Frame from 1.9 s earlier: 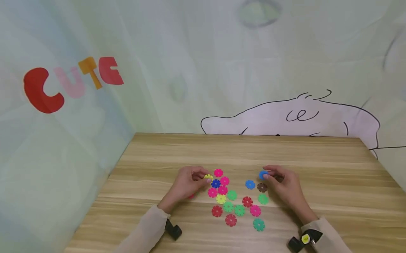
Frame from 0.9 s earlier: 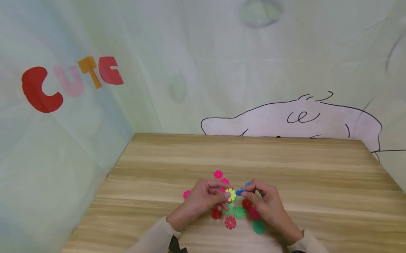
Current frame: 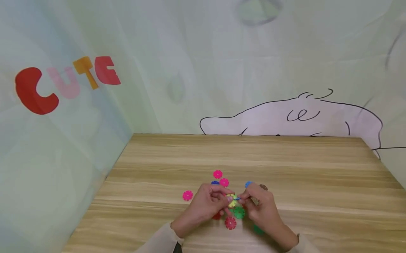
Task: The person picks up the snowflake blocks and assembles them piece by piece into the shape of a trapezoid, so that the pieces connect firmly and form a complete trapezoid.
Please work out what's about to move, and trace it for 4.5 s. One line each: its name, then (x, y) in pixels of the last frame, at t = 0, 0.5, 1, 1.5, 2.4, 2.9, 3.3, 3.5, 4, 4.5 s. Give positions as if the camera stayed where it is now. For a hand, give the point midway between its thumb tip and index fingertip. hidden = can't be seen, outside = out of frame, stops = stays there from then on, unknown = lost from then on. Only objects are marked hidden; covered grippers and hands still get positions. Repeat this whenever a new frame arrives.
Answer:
yellow snowflake block: (232, 200) (222, 188) (224, 191) (224, 193) (226, 200) (222, 207) stops
light blue snowflake block: (237, 199) (228, 185) (231, 190) (231, 193) (231, 194) (227, 201) stops
light blue snowflake block: (249, 185) (249, 185) (250, 185) (240, 190) (239, 190) (233, 194) stops
brown snowflake block: (263, 188) (263, 188) (263, 188) (263, 188) (263, 188) (263, 188) (263, 188) (263, 188) (259, 187) (241, 190)
left hand: (226, 196) (215, 184) (218, 186) (219, 189) (221, 192) stops
right hand: (231, 197) (246, 179) (241, 182) (232, 187) (230, 186) (230, 190) (251, 180) (255, 180) (249, 184) (231, 188)

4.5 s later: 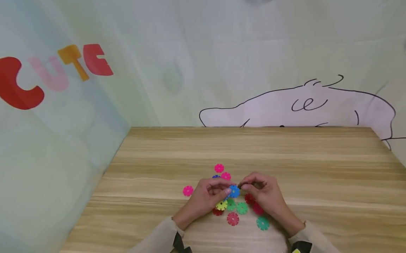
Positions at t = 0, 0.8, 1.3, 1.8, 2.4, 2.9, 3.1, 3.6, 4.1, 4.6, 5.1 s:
yellow snowflake block: (221, 204) (220, 212) (219, 208) (218, 205) hidden hidden hidden hidden hidden (217, 215) (214, 217)
light blue snowflake block: (227, 197) (226, 205) (224, 202) (224, 206) (225, 211) hidden hidden hidden hidden (221, 210) (219, 210)
light blue snowflake block: (233, 191) (232, 200) (230, 195) (231, 210) (233, 214) (222, 200) (221, 201) (222, 200) (221, 201) (226, 204) (225, 203)
brown snowflake block: (243, 186) (237, 194) (236, 189) (240, 214) (242, 217) (239, 199) (239, 199) (238, 199) (235, 198) (232, 196) hidden
light green snowflake block: (266, 196) (266, 196) (266, 196) (266, 196) (265, 190) (254, 193) (250, 195) (247, 195) (242, 194) (236, 190) (234, 187)
left hand: (225, 187) (224, 196) (224, 187) (223, 183) (236, 213) (232, 196) (231, 196) (232, 196) (230, 195) (226, 190) (224, 190)
right hand: (233, 184) (229, 193) (251, 177) (253, 192) (254, 190) (246, 193) (241, 195) (239, 197) (234, 193) (244, 189) (241, 194)

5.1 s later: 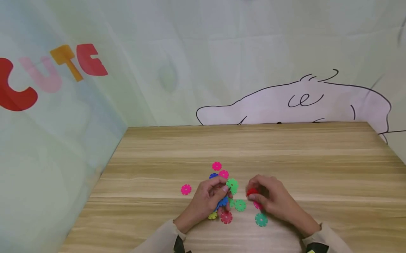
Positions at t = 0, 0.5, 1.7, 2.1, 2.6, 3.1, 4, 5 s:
yellow snowflake block: (213, 215) (212, 216) (211, 218) (210, 220) (215, 231) (214, 232) (214, 233) (227, 221)
light blue snowflake block: (217, 208) hidden (217, 211) (216, 213) (216, 221) (213, 222) (213, 223) (222, 214)
light blue snowflake block: (223, 201) (224, 205) (223, 206) (223, 207) (218, 211) (213, 213) (212, 211) (217, 205)
red snowflake block: (252, 192) (251, 186) (246, 188) (244, 190) (241, 191) (237, 188) (242, 188) (242, 187)
left hand: (222, 188) (226, 189) (225, 189) (224, 191) (224, 191) (222, 187) (211, 203) (217, 205)

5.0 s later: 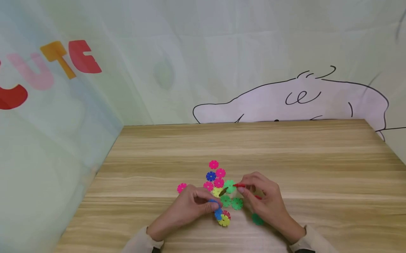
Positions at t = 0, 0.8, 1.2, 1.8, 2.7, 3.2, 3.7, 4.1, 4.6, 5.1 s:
yellow snowflake block: (224, 220) (202, 218) (200, 216) (201, 218) (200, 218) (206, 222) (216, 231) (217, 229) (219, 223) (218, 228)
light blue snowflake block: (219, 214) (208, 210) (207, 207) (207, 210) (206, 210) (211, 214) (217, 221) (217, 218) (218, 213) (219, 217)
light blue snowflake block: (214, 204) (216, 203) (214, 201) (214, 203) (214, 204) (216, 205) (219, 211) (216, 208) (218, 203) (220, 208)
brown snowflake block: (223, 192) (224, 193) (222, 192) (221, 195) (221, 196) (222, 197) (219, 197) (216, 197) (219, 198) (222, 199)
light green snowflake block: (230, 186) (230, 187) (229, 187) (228, 188) (227, 191) (227, 190) (224, 192) (216, 188) (223, 187) (226, 190)
red snowflake block: (239, 186) (240, 186) (239, 188) (238, 189) (236, 193) (237, 190) (231, 188) (222, 181) (227, 180) (229, 183)
pink snowflake block: (255, 201) (255, 201) (255, 201) (255, 201) (255, 201) (256, 201) (256, 201) (256, 201) (254, 187) (238, 178)
left hand: (213, 204) (212, 189) (209, 189) (208, 193) (208, 193) (213, 188) (219, 185) (217, 180) (221, 176) (222, 180)
right hand: (230, 188) (230, 188) (229, 190) (230, 193) (229, 197) (228, 193) (232, 188) (248, 200) (243, 186) (229, 175)

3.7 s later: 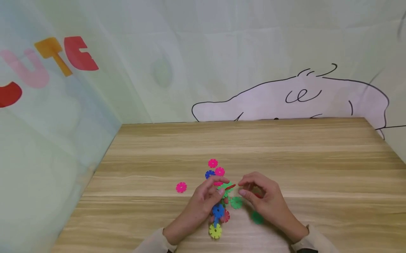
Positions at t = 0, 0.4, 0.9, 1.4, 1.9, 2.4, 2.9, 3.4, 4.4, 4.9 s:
yellow snowflake block: (215, 231) (216, 228) (219, 223) (218, 228) (215, 233) (216, 238) (217, 222) (212, 204) (210, 212) (208, 214)
light blue snowflake block: (216, 221) (216, 218) (218, 212) (218, 217) (217, 223) (218, 227) (216, 211) (210, 196) (210, 202) (209, 204)
light blue snowflake block: (218, 210) (216, 207) (218, 203) (219, 207) (219, 212) (219, 216) (214, 201) (208, 187) (212, 192) (211, 194)
brown snowflake block: (218, 197) (216, 197) (219, 198) (222, 198) (219, 196) (217, 194) (215, 192) (207, 179) (214, 184) (213, 186)
light green snowflake block: (223, 192) (216, 187) (222, 187) (225, 190) (226, 195) (225, 199) (215, 183) (208, 171) (217, 176) (217, 179)
red snowflake block: (230, 187) (222, 181) (226, 180) (229, 182) (230, 187) (223, 181) (217, 175) (209, 163) (222, 169) (223, 172)
pink snowflake block: (255, 200) (255, 200) (254, 187) (238, 177) (236, 183) (235, 187) (221, 169) (213, 157) (227, 165) (229, 168)
teal snowflake block: (257, 217) (257, 217) (257, 217) (257, 217) (257, 217) (257, 217) (257, 217) (256, 197) (238, 162) (237, 164)
left hand: (219, 184) (216, 179) (220, 176) (221, 179) (224, 183) (225, 188) (211, 172) (204, 160) (218, 161) (220, 164)
right hand: (231, 188) (248, 199) (242, 186) (229, 174) (227, 178) (226, 180) (245, 197) (244, 196) (231, 159) (230, 162)

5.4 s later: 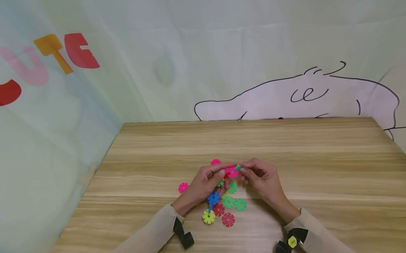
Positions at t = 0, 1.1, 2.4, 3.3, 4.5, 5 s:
yellow snowflake block: (209, 216) (175, 202) (196, 211) (198, 237) (194, 232) (193, 233)
light blue snowflake block: (211, 207) (175, 193) (199, 202) (199, 227) (195, 221) (195, 222)
light blue snowflake block: (214, 198) (177, 185) (203, 194) (201, 217) (197, 211) (197, 212)
brown snowflake block: (217, 190) (177, 176) (207, 186) (202, 207) (199, 202) (198, 203)
light green snowflake block: (221, 183) (180, 168) (211, 180) (204, 198) stops
red snowflake block: (226, 175) (184, 160) (215, 173) (211, 191) hidden hidden
pink snowflake block: (232, 171) (189, 155) (222, 170) (218, 187) hidden hidden
teal snowflake block: (239, 167) (195, 149) (230, 166) (223, 181) hidden hidden
light green snowflake block: (240, 204) (244, 198) (239, 163) (230, 174) (224, 170) (226, 172)
light green snowflake block: (232, 188) (232, 188) (232, 188) (232, 188) (234, 176) (237, 172)
left hand: (223, 167) (181, 152) (213, 165) (217, 170) stops
right hand: (233, 168) (232, 194) (232, 160) (224, 168) (226, 176) (228, 173)

